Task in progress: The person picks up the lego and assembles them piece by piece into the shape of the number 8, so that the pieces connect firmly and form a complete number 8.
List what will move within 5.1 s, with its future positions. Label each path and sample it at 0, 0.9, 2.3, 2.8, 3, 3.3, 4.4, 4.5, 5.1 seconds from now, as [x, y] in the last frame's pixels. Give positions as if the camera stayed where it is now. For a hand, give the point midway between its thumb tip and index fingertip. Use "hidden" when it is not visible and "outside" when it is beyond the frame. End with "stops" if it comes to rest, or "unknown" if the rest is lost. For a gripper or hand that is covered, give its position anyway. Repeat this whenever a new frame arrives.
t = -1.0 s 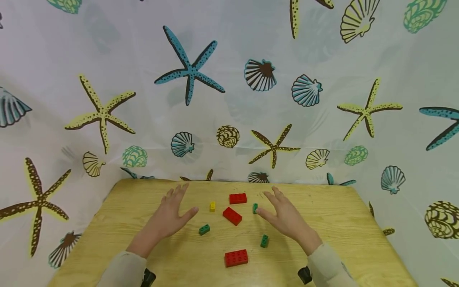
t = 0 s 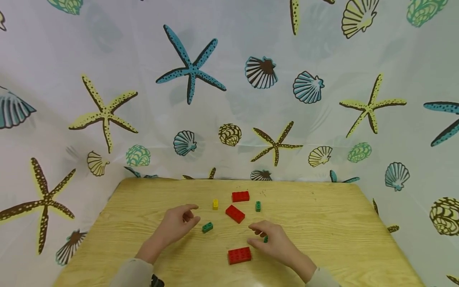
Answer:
small green lego brick: [207, 227] [207, 227] [209, 228] [207, 229] [208, 230] [209, 231] [221, 240] [222, 241] [226, 247]
left hand: [191, 205] [198, 216] [202, 219] [201, 221] [201, 222] [203, 223] [214, 231] [214, 233] [218, 238]
right hand: [234, 224] [231, 241] stops

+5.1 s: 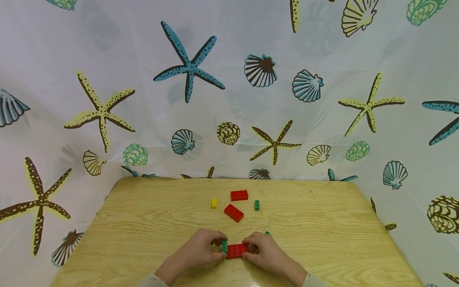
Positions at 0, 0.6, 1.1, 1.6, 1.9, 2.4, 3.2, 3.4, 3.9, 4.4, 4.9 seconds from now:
right hand: [229, 238] [228, 238] [228, 238] [229, 238] [229, 238] [228, 238] [229, 238] [229, 238] [231, 233] [242, 224] [248, 221]

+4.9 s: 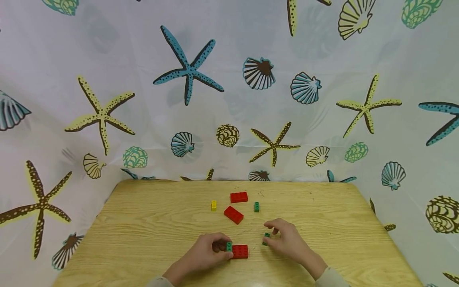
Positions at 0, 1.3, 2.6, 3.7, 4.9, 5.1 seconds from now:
small green lego brick: [266, 238] [266, 238] [260, 240] [250, 247] [246, 248] [244, 248]
right hand: [248, 223] [249, 229] [244, 231] [235, 239] [230, 238] [229, 238]

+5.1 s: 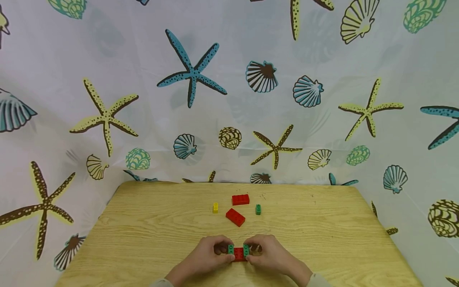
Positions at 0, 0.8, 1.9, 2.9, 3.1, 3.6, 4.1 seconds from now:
right hand: [231, 240] [233, 241] [232, 241] [232, 241] [232, 241] [232, 230] [231, 219]

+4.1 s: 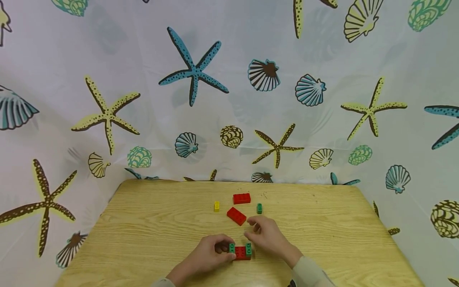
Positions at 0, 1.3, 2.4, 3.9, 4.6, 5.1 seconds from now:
red 2x4 lego brick: [237, 216] [236, 216] [238, 216] [245, 236] [243, 243] [242, 245]
right hand: [232, 218] [228, 212] [230, 212] [238, 228] [237, 233] [235, 236]

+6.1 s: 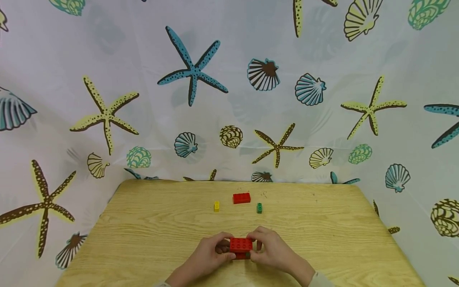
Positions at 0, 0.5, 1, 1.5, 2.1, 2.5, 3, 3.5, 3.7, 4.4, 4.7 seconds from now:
right hand: [235, 235] [235, 235] [234, 236] [233, 236] [233, 237] [233, 236] [233, 236] [233, 236] [233, 236] [239, 213] [243, 206]

